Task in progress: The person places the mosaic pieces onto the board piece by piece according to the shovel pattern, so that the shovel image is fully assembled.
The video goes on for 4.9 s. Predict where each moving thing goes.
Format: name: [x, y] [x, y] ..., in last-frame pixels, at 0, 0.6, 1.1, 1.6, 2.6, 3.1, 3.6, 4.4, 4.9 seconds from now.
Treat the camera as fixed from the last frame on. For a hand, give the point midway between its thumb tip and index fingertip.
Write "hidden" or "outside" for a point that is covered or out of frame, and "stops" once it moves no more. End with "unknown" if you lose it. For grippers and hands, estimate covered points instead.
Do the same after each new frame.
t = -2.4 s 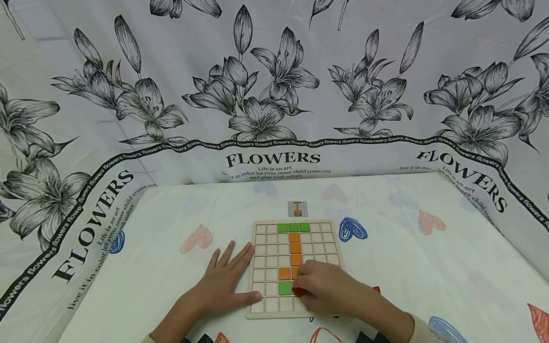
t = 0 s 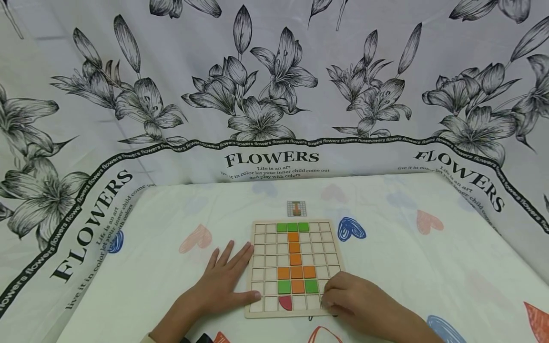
green square mosaic piece: [363, 295] [363, 296] [363, 297] [362, 296] [349, 295] [342, 295] [329, 297] [306, 304] [297, 304]
right hand: [319, 313] [353, 302] [359, 300] [358, 300] [345, 298] [337, 301] [325, 302] [302, 310] [293, 312]

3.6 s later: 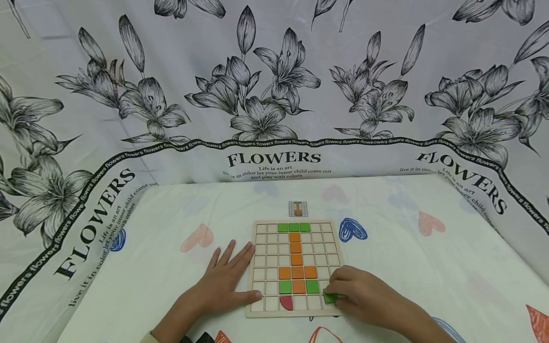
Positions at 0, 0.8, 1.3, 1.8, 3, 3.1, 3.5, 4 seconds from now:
green square mosaic piece: [330, 297] [307, 304] [299, 304] stops
right hand: [326, 302] [303, 310] [294, 312] [293, 314] [334, 305] [344, 301] [356, 301] [352, 301]

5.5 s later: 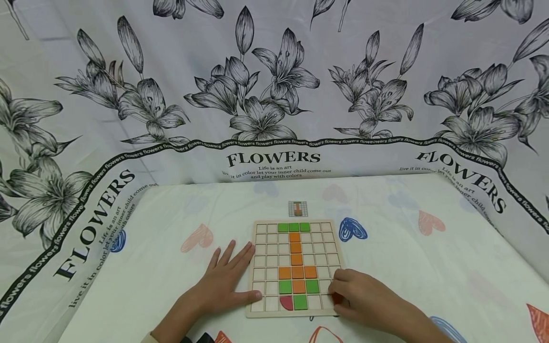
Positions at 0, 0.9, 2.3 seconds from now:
red quarter-circle mosaic piece: [337, 298] [315, 301] [312, 301]
right hand: [326, 306] [306, 310] [304, 307]

